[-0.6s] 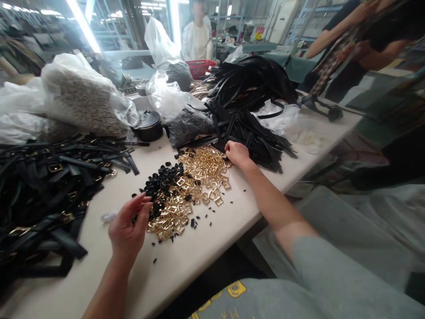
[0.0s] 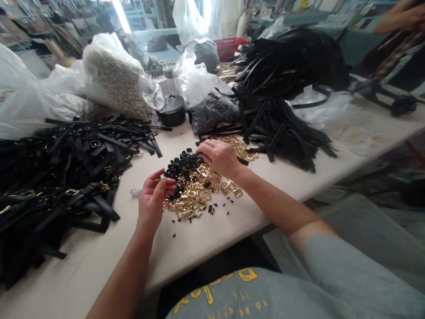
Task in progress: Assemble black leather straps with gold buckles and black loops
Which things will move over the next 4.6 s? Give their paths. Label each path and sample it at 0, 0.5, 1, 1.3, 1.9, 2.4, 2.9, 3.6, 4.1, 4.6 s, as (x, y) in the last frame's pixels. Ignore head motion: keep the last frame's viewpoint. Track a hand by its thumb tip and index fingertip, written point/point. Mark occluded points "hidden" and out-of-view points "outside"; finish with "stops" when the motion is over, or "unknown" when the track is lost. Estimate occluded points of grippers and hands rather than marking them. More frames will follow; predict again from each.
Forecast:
black leather strap: (207, 158) (187, 174) (195, 178) (195, 178) (196, 172) (190, 181) (185, 184) (190, 173) stops
black leather strap: (238, 159) (225, 155) stops
small black loop: hidden (174, 187) (181, 186) (182, 184) hidden hidden hidden hidden hidden hidden
small black loop: hidden hidden hidden hidden hidden hidden hidden (157, 183) (177, 171) (184, 176)
left hand: (165, 180)/(164, 171) (175, 184)/(169, 176) (180, 187)/(176, 174) (182, 188)/(178, 176) (144, 177)/(149, 173) (174, 182)/(171, 185) (177, 184)/(176, 187) (156, 186)/(154, 187) (178, 171)/(175, 170) (187, 174)/(180, 173)
right hand: (199, 152)/(198, 154) (184, 177)/(182, 173) (185, 187)/(185, 182) (186, 186)/(188, 184) (190, 176)/(193, 176) (181, 186)/(179, 178) (181, 188)/(180, 183) (191, 173)/(195, 175) stops

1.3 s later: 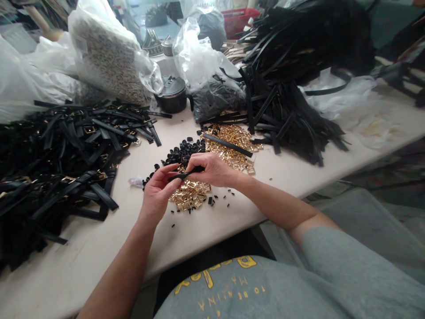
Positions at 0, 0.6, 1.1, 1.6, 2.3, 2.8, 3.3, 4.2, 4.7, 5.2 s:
black leather strap: (196, 170) (197, 164) (190, 173) (185, 176) (191, 165) (193, 164) (194, 167) (194, 170) (193, 170) (197, 169)
small black loop: hidden hidden hidden hidden (157, 174) (176, 162) (184, 167) hidden hidden hidden
left hand: (182, 180)/(178, 167) (140, 168)/(146, 164) (173, 174)/(171, 177) (176, 176)/(176, 179) (155, 176)/(154, 177) (177, 163)/(174, 161) (187, 166)/(180, 165) (195, 170)/(189, 168) (193, 172)/(188, 169) (193, 172)/(187, 172)
right hand: (186, 178)/(189, 177) (191, 168)/(194, 168) (180, 178)/(178, 170) (181, 180)/(180, 175) (191, 165)/(196, 167) (192, 164)/(194, 166) (190, 167)/(194, 168) (189, 166)/(181, 158) (188, 166)/(183, 160) (195, 174)/(199, 174)

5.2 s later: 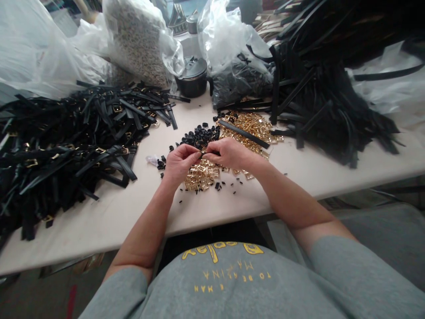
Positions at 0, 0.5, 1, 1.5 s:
black leather strap: (207, 152) (209, 143) (214, 143) (214, 141)
left hand: (203, 154)/(198, 154) (177, 151)/(175, 151) (205, 172)/(206, 169) (200, 145)/(193, 148)
right hand: (205, 157)/(209, 158) (212, 144)/(216, 147) stops

